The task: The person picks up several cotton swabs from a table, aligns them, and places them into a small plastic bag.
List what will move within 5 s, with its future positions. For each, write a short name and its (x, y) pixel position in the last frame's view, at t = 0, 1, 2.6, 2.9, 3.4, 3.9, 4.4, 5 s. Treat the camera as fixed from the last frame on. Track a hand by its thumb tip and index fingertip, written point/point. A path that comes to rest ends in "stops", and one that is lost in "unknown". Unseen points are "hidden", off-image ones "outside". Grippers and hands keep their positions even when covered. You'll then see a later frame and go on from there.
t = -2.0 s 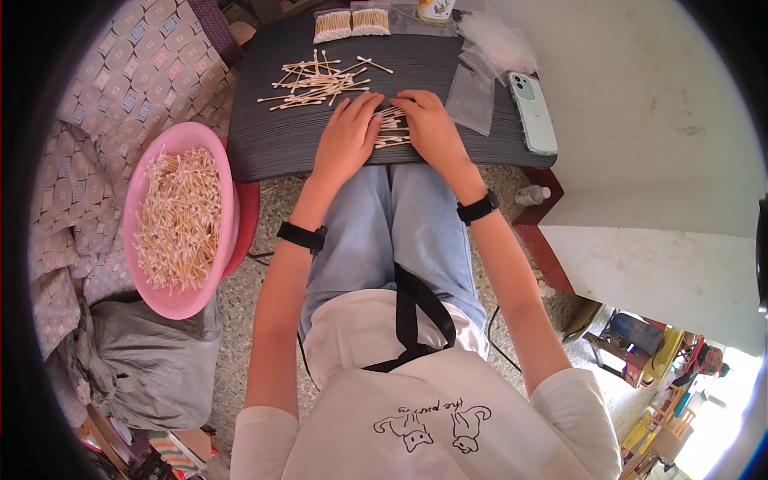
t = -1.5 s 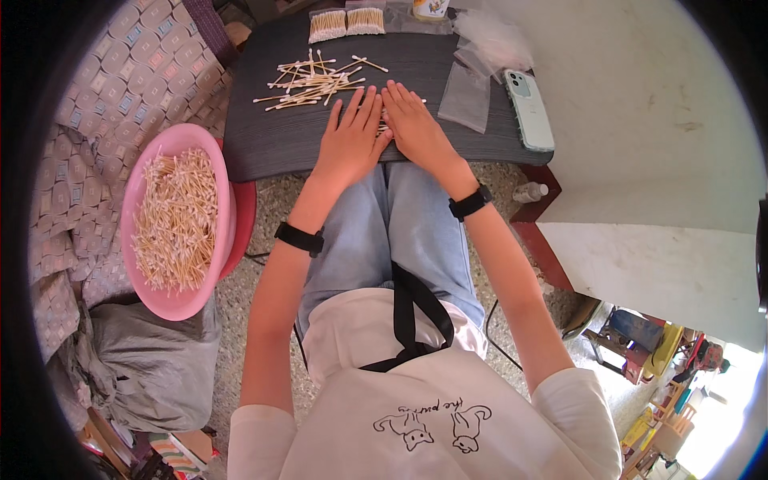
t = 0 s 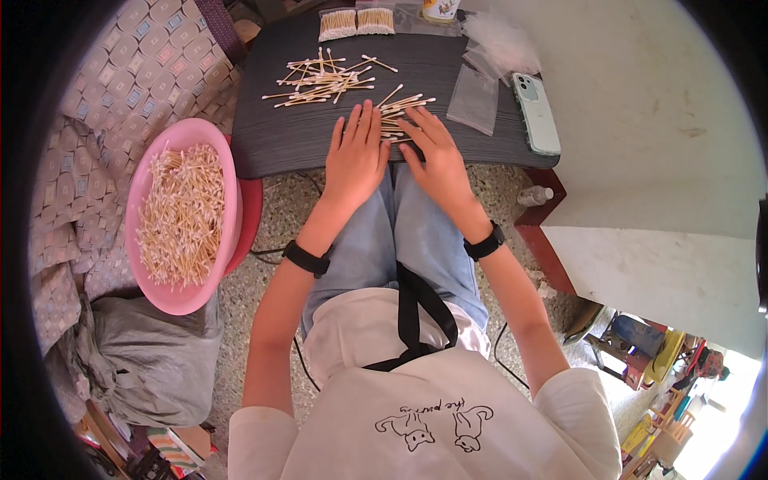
left hand: (387, 143)/(374, 109) (355, 130)/(360, 118) (382, 129)/(386, 118) (383, 123)/(387, 118) (387, 118)/(391, 106) (381, 136)/(386, 121) (381, 136)/(385, 120) (386, 116)/(388, 92)
right hand: (405, 143)/(403, 120) (404, 125)/(403, 122) (430, 111)/(425, 107) (434, 111)/(428, 107) (448, 111)/(438, 105) (417, 119)/(411, 112) (420, 114)/(412, 108) (420, 112)/(405, 90)

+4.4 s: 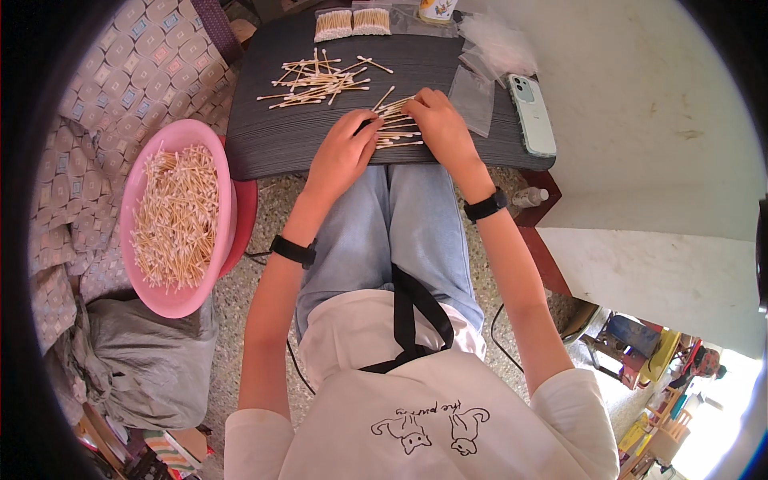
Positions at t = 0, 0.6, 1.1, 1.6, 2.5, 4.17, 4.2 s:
left hand: (376, 137)/(381, 122) (382, 117)/(384, 93) (367, 95)/(369, 80) (379, 111)/(383, 99) (376, 94)/(381, 87) (352, 84)/(363, 70) (353, 84)/(364, 70)
right hand: (416, 115)/(408, 109) (416, 114)/(401, 91) (402, 107)/(396, 90) (410, 110)/(397, 92) (408, 108)/(397, 91) (402, 104)/(408, 81) (406, 103)/(412, 81)

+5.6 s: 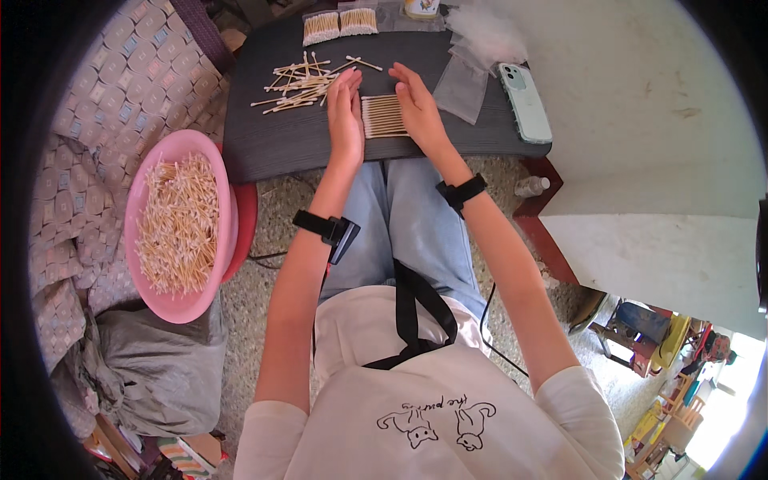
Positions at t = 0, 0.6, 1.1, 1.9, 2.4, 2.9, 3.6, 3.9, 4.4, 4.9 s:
bundle of cotton swabs: (385, 127) (385, 127) (387, 132) (387, 134) (388, 132) (387, 132) (399, 177) (399, 184) (401, 182) (443, 166)
left hand: (342, 83)/(352, 69) (375, 140)/(372, 120) (376, 142)/(377, 130) (368, 144)/(370, 131) (374, 138)/(373, 130) (374, 136)/(373, 129) (383, 180)/(394, 166) (384, 186)/(394, 175) (390, 186)/(396, 181) (428, 165)/(435, 158)
right hand: (396, 83)/(395, 64) (402, 136)/(398, 115) (406, 137)/(399, 124) (405, 143)/(396, 126) (408, 141)/(400, 129) (409, 141)/(401, 128) (414, 175)/(402, 166) (415, 187)/(402, 172) (417, 191)/(415, 175) (453, 181)/(451, 169)

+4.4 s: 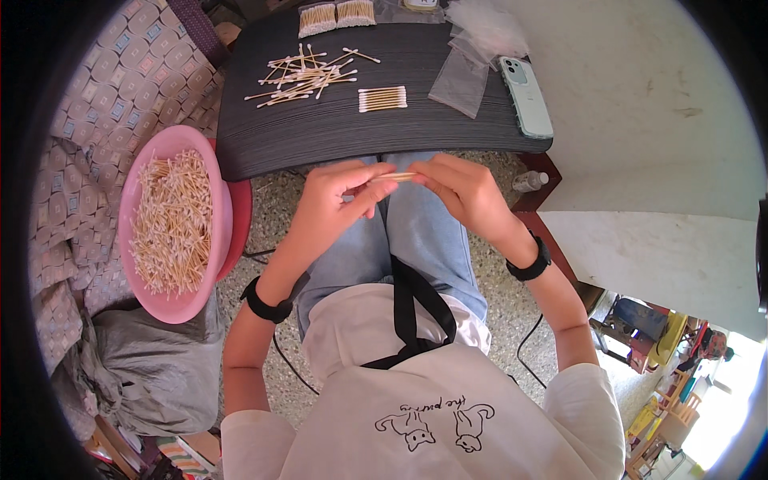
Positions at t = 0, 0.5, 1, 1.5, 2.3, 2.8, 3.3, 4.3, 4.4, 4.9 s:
bundle of cotton swabs: (401, 176) (444, 161) (466, 111) (487, 146) (486, 164) (478, 165) (469, 150) (447, 175) (444, 173) (426, 189)
small clear plastic bag: (460, 83) (460, 83) (460, 83) (449, 109) (451, 119) (451, 120) (469, 119) (444, 162) (443, 163) (434, 170)
left hand: (389, 180)/(395, 176) (428, 159)/(435, 152) (443, 136)/(442, 110) (445, 147)/(444, 141) (461, 154)/(456, 149) (461, 155)/(453, 151) (469, 162)/(463, 155) (438, 163)/(431, 156) (436, 163)/(429, 157) (433, 172)/(425, 165)
right hand: (417, 186)/(415, 169) (454, 175)/(452, 163) (476, 115)/(482, 120) (500, 157)/(500, 155) (494, 175)/(484, 180) (488, 175)/(475, 182) (479, 161)/(466, 166) (463, 168)/(458, 163) (464, 164)/(448, 160) (446, 176)/(443, 178)

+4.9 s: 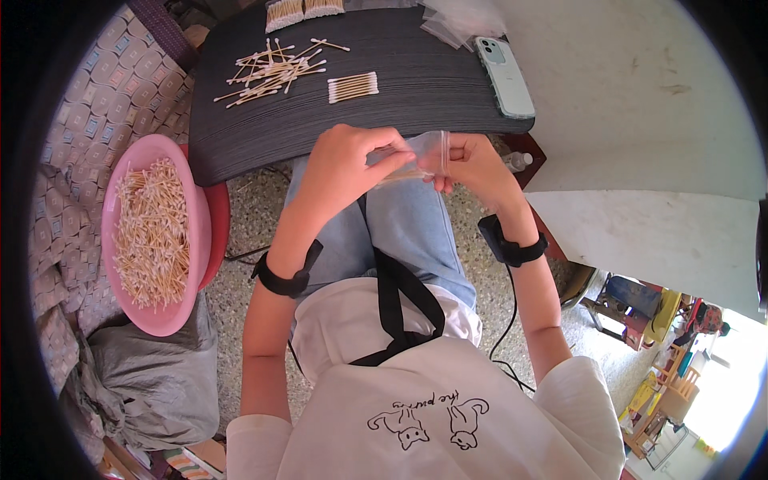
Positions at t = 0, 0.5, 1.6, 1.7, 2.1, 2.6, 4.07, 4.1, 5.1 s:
bundle of cotton swabs: (403, 178) (383, 184) (382, 168) (386, 153) (379, 145) (378, 156) (377, 154) (378, 153) (433, 84)
small clear plastic bag: (410, 157) (399, 158) (400, 140) (405, 130) (401, 126) (404, 138) (395, 128) (397, 128) (449, 80)
left hand: (409, 159)/(401, 153) (400, 154)/(398, 148) (380, 148)/(377, 136) (371, 146)/(369, 137) (364, 126)/(366, 129) (367, 136)/(373, 127) (358, 128)/(363, 125) (357, 128)/(362, 125) (332, 120)/(327, 97)
right hand: (424, 162)/(421, 165) (409, 159)/(401, 163) (410, 156)/(399, 153) (412, 146)/(405, 145) (414, 148)/(408, 144) (402, 158)/(402, 158) (430, 139)/(425, 112) (431, 139)/(426, 110) (468, 102)/(464, 84)

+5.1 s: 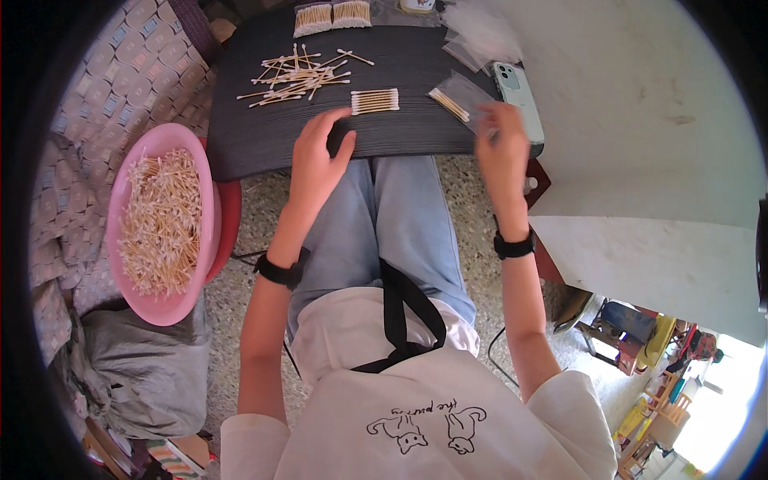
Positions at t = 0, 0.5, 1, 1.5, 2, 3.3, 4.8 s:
bundle of cotton swabs: (374, 101) (376, 102) (376, 106) (374, 107) (376, 122) (392, 168) (478, 118)
left hand: (351, 131)/(348, 109) (368, 110)/(371, 96) (369, 109)/(369, 101) (363, 110)/(362, 102) (365, 125)/(366, 118) (378, 168)/(388, 156) (388, 187)/(396, 189)
right hand: (481, 125)/(479, 107) (386, 110)/(379, 91) (390, 112)/(379, 95) (393, 115)/(382, 102) (392, 127)/(385, 116) (407, 169)/(398, 156) (487, 123)/(489, 123)

